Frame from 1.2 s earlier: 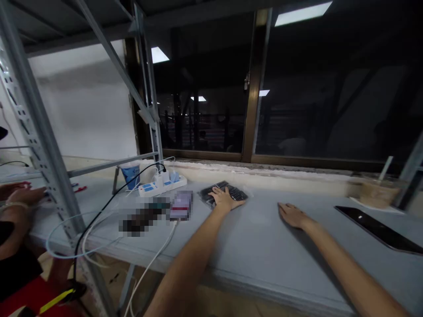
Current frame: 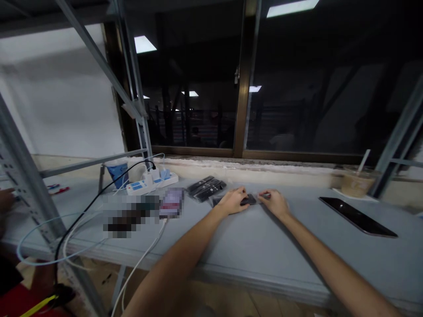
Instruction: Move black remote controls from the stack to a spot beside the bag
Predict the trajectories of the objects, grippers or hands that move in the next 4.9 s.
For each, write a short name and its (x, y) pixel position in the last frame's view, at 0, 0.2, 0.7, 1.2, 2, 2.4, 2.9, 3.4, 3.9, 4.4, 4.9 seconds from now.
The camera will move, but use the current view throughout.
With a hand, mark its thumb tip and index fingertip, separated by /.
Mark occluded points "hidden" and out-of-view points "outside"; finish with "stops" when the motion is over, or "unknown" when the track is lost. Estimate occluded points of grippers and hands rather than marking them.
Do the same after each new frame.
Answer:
black remote control: (235, 200) (236, 201) (234, 201) (236, 202) (258, 193) (264, 194) (281, 192) (279, 190) (280, 190) (279, 190) (291, 192)
clear plastic sleeve: (236, 200) (238, 201) (236, 200) (235, 201) (246, 195) (239, 198) (238, 200) (236, 202) (235, 206) stops
left hand: (249, 206)/(248, 201) (251, 206)/(249, 201) (251, 207)/(239, 198) (252, 207)/(242, 197) (244, 204)/(234, 193) (238, 189)/(232, 196) (245, 198)/(239, 198) (250, 207)/(253, 203) (251, 214)/(253, 209) (254, 213)/(252, 205) (243, 197)/(242, 195)
right hand: (259, 196)/(259, 196) (259, 196)/(260, 197) (255, 198)/(256, 205) (254, 197)/(254, 202) (275, 184)/(271, 188) (281, 183)/(280, 186) (294, 190)/(300, 189) (281, 193)/(288, 185) (283, 196)/(285, 188) (277, 188)/(277, 184) (249, 200)/(246, 198)

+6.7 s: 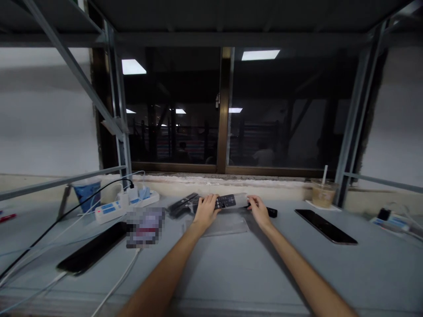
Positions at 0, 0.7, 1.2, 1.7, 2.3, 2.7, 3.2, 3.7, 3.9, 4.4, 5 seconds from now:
black remote control: (219, 203) (226, 204) (228, 202) (254, 203) (248, 205) (238, 209) (245, 210) (247, 210) (250, 211) stops
clear plastic sleeve: (223, 202) (227, 204) (225, 202) (220, 207) (220, 218) (219, 221) (221, 226) (220, 223) (218, 224) (217, 225) (215, 227)
left hand: (219, 208)/(219, 199) (223, 211)/(226, 199) (221, 209)/(224, 198) (221, 204)/(215, 202) (220, 215)/(221, 215) (225, 221)/(231, 223) (238, 226)/(232, 227) (235, 224)/(233, 224) (233, 223)/(234, 224) (236, 220)/(233, 226) (210, 204)/(208, 206)
right hand: (250, 198)/(246, 198) (242, 201)/(241, 212) (243, 201)/(242, 205) (274, 196)/(270, 198) (260, 200)/(263, 199) (248, 217)/(249, 209) (252, 217)/(259, 214) (248, 210)/(250, 205) (242, 200)/(240, 201) (253, 194)/(252, 203) (258, 192)/(263, 208)

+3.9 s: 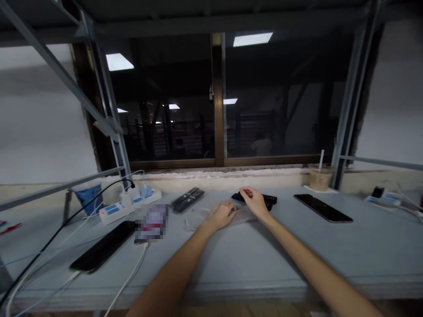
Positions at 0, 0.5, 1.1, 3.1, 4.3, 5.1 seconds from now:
clear plastic sleeve: (221, 215) (219, 216) (218, 218) (218, 214) (224, 210) (227, 208)
left hand: (234, 213)/(236, 213) (238, 210)/(235, 216) (211, 197)/(210, 199) (217, 199)/(212, 202) (221, 201)/(212, 207) (224, 199)/(218, 205)
right hand: (242, 190)/(240, 191) (252, 184)/(252, 193) (257, 182)/(263, 196) (231, 208)/(230, 207) (239, 204)/(239, 203) (240, 198)/(242, 195)

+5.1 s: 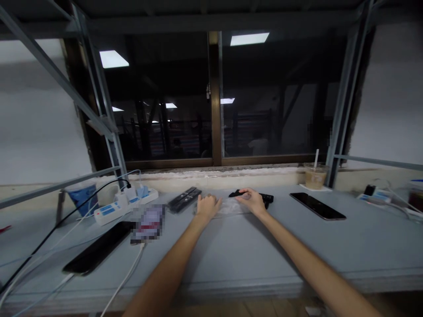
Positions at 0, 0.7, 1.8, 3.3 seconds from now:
clear plastic sleeve: (225, 207) (223, 207) (215, 215) (218, 217)
left hand: (222, 198)/(215, 204) (217, 199)/(217, 198) (213, 200)/(208, 206) (218, 200)/(214, 208)
right hand: (237, 198)/(239, 194) (236, 195)/(238, 193) (229, 208)/(229, 210) (232, 210)/(230, 212)

